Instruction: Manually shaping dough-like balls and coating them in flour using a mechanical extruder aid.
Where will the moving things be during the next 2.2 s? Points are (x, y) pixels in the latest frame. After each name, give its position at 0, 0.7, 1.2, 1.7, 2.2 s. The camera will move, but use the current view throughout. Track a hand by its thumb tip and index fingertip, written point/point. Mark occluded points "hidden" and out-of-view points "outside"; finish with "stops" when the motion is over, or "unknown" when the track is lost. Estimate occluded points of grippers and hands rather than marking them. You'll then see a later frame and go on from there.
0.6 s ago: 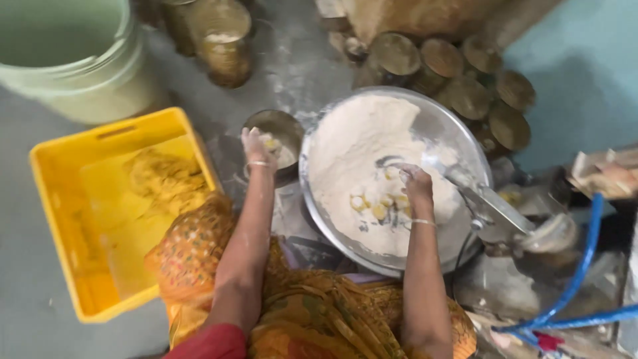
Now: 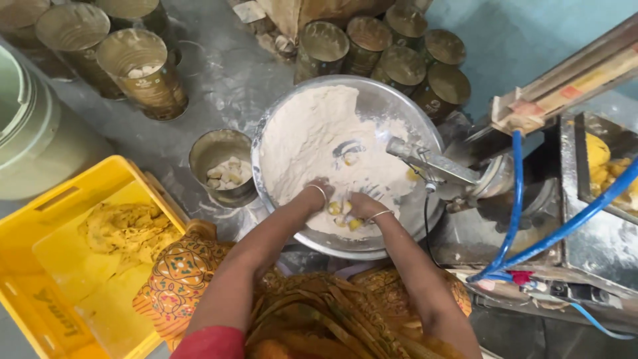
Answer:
handful of floured dough balls: (342, 211) (335, 181) (261, 142) (243, 168) (243, 168)
left hand: (324, 199)/(331, 191) (326, 163)/(341, 161) (246, 130)/(255, 122) (316, 145)/(320, 133) (371, 181)/(374, 176)
right hand: (347, 214)/(348, 203) (350, 182)/(349, 163) (316, 207)/(310, 199) (389, 182)/(392, 178) (381, 174)/(381, 175)

